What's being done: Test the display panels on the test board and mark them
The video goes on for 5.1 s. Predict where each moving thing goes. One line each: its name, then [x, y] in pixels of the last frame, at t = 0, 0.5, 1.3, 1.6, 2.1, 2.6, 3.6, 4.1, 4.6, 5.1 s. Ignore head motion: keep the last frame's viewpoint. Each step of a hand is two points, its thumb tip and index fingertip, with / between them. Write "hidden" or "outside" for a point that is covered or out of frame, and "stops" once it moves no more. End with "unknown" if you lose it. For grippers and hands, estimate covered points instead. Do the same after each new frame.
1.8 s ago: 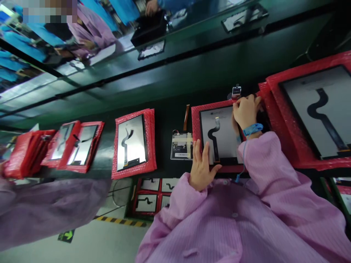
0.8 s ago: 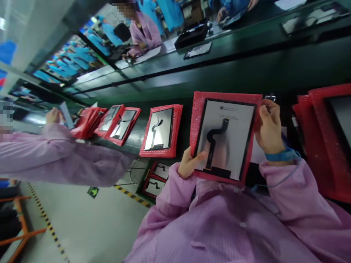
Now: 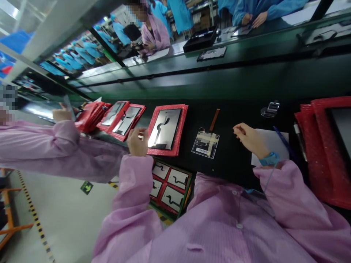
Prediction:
display panel on red bubble sleeve: [340, 139] [340, 139] [340, 139] outside outside [252, 152] [244, 148] [246, 147] stops
orange ribbon cable of the test board: [214, 120] [214, 120] [214, 120] [214, 120] [214, 120] [214, 120] [219, 115] [215, 111] [223, 121] [225, 133]
left hand: [145, 132]/[146, 131] [228, 159]/[228, 153] [227, 160]/[228, 155] [268, 174]/[267, 169] [331, 170]/[312, 155] [236, 156]/[229, 148] [218, 126]/[216, 116] [219, 114]/[217, 110] [226, 120]/[225, 125] [226, 135]/[224, 139]
right hand: [234, 129]/[233, 131] [236, 132]/[232, 133] [299, 165]/[304, 148] [349, 196]/[344, 189] [318, 197]/[330, 192] [276, 176]/[274, 163] [233, 148]/[241, 131] [235, 148]/[236, 131] [240, 127]/[231, 140] [232, 137]/[233, 145]

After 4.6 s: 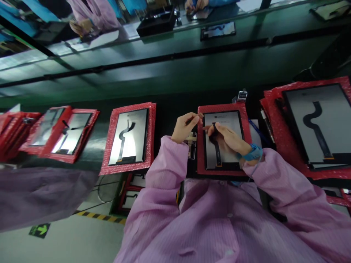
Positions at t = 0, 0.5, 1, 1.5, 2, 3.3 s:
orange ribbon cable of the test board: [198, 118] [202, 130] [203, 132] [204, 132] [205, 132] [192, 127]
left hand: [200, 116]/[201, 122] [203, 132]/[202, 136] [204, 133]/[202, 138] [204, 132]/[202, 137] [206, 133]/[202, 137] [192, 156]/[195, 148]
right hand: [216, 122]/[209, 136] [210, 134]/[212, 141] [209, 133]/[210, 138] [209, 132]/[210, 137] [209, 133]/[211, 139] [216, 128]/[213, 125]

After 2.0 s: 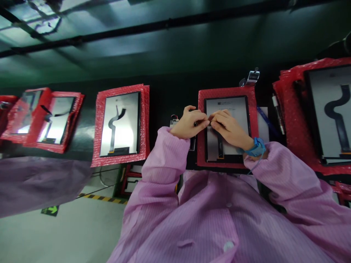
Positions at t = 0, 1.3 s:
orange ribbon cable of the test board: [206, 121] [191, 114]
left hand: [208, 122]/[202, 127] [191, 147]/[194, 138]
right hand: [211, 122]/[213, 129] [221, 117]/[216, 112]

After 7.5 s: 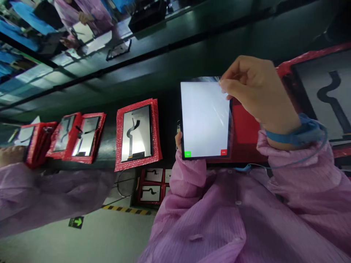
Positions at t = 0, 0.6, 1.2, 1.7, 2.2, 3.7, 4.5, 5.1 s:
display panel on red bubble sleeve: [205, 118] [205, 117] [208, 116] [208, 116] [213, 122] [223, 123] [234, 121] [228, 125]
clear protective film: [214, 110] [227, 122] [235, 130] [232, 123] hidden hidden hidden hidden
left hand: [178, 130]/[191, 122] [172, 125]/[199, 118] [175, 128]/[199, 118] [176, 125]/[200, 117] [205, 123]/[210, 117] [195, 148]/[199, 138] [206, 152]/[208, 140] [197, 115]/[199, 114]

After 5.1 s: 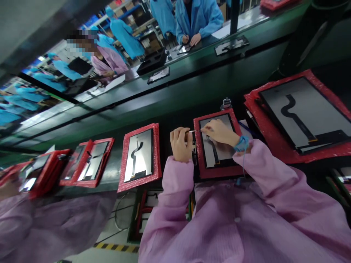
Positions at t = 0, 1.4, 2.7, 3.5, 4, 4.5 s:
display panel on red bubble sleeve: [218, 141] [217, 140] [205, 149] [137, 151] stops
left hand: [190, 135]/[192, 134] [183, 133]/[187, 134] [193, 163]/[188, 159] [127, 157]/[122, 168] [139, 157]/[130, 152] [249, 155]/[248, 150]

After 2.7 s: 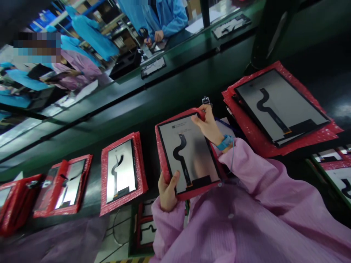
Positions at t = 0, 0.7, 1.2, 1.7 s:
display panel on red bubble sleeve: [188, 153] [115, 166] [114, 170] [114, 170]
left hand: [177, 171]/[173, 166] [105, 174]/[101, 188] [116, 175]/[105, 171] [230, 155]/[229, 149]

